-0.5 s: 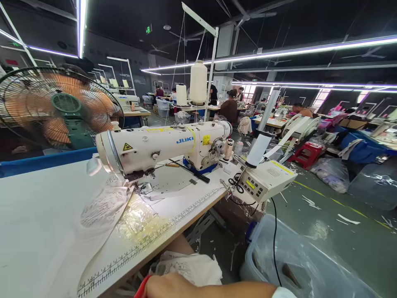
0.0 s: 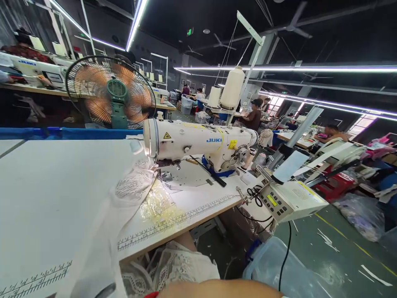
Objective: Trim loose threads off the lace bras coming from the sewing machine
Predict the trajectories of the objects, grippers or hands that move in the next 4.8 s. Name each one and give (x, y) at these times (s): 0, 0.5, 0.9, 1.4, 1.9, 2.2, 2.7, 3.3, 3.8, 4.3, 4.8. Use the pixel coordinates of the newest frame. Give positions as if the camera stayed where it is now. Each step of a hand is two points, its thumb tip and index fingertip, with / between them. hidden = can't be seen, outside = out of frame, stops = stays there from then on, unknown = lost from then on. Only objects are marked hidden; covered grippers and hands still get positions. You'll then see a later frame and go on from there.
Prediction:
red and orange handled scissors: hidden (136, 295) outside (130, 292) outside outside (170, 274) outside outside outside (219, 265)

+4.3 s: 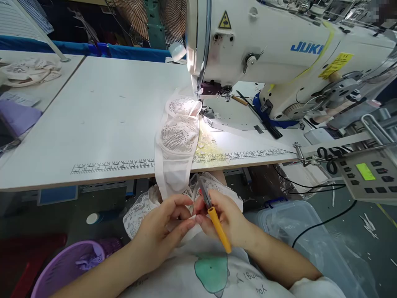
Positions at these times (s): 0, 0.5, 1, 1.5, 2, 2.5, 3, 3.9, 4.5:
red and orange handled scissors: (211, 211) (253, 202) (201, 212) (215, 212) (220, 217) (228, 220) (241, 197) (217, 212) (212, 209)
white lace bra: (189, 232) (194, 219) (187, 228) (179, 218) (185, 218) (188, 217) (212, 216) (201, 226) (197, 227)
left hand: (191, 220)/(192, 208) (171, 212)/(172, 217) (191, 216)/(192, 223) (149, 211)/(155, 206) (161, 223)/(153, 234) (165, 201)/(169, 184) (204, 207)/(218, 186) (201, 200)/(192, 212) (198, 197)/(189, 207)
right hand: (193, 226)/(201, 215) (242, 203)/(242, 199) (200, 228)/(206, 219) (204, 221)/(215, 216) (213, 220)/(217, 219) (211, 226)/(215, 224) (222, 211)/(220, 201) (224, 237)/(220, 226) (212, 237)/(221, 225)

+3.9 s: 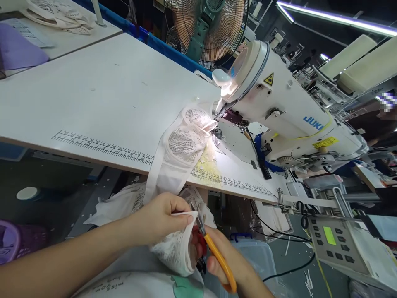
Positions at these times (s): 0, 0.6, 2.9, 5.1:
red and orange handled scissors: (205, 237) (199, 231) (218, 228) hidden
white lace bra: (177, 247) (172, 247) (181, 213) (181, 213)
white lace bra: (185, 143) (185, 143) (169, 135) hidden
left hand: (195, 219)/(180, 229) (192, 215)/(178, 223) (128, 172)/(131, 166) unknown
right hand: (211, 270)/(201, 253) (197, 266)/(201, 252) (223, 235)/(221, 235) unknown

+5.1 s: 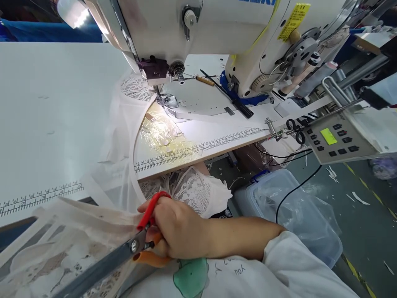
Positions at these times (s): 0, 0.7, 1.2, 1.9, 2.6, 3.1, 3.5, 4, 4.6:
red and orange handled scissors: hidden outside (134, 256) (105, 243) (102, 222) (103, 232) (173, 235) stops
white lace bra: hidden (111, 286) outside (136, 276) (139, 260) (133, 269) (125, 272) (127, 272) (129, 273)
white lace bra: hidden (138, 114) (141, 122) (138, 126) stops

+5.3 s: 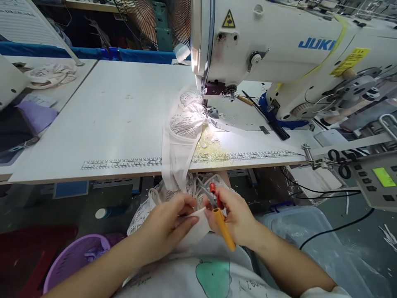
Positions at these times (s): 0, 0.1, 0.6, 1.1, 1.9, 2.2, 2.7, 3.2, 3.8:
red and orange handled scissors: (216, 207) (230, 202) (227, 204) (208, 211) (237, 195) (230, 189) (216, 208) (210, 210) (218, 203)
white lace bra: (189, 230) (194, 221) (200, 210) (174, 219) (198, 223) (201, 224) (182, 232) (177, 232) (173, 231)
left hand: (191, 216)/(193, 211) (179, 213)/(184, 213) (181, 211)/(181, 218) (145, 209)/(157, 210) (196, 205)/(206, 189) (203, 207)/(208, 198) (200, 199)/(192, 208) (195, 198)/(189, 203) (192, 195)/(184, 202)
right hand: (205, 215)/(211, 211) (221, 209)/(222, 204) (220, 211)/(213, 195) (202, 221)/(209, 215) (214, 211)/(223, 203) (208, 201)/(217, 197) (218, 234)/(216, 224) (208, 242)/(219, 227) (209, 218)/(225, 220)

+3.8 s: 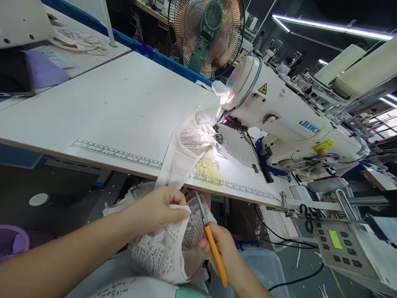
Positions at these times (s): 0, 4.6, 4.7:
red and orange handled scissors: (207, 227) (164, 192) (164, 187)
white lace bra: (161, 247) (205, 240) (205, 240)
white lace bra: (192, 139) (118, 230) (91, 244)
right hand: (197, 241)/(210, 247) (176, 201)/(174, 196) (172, 203)/(172, 199)

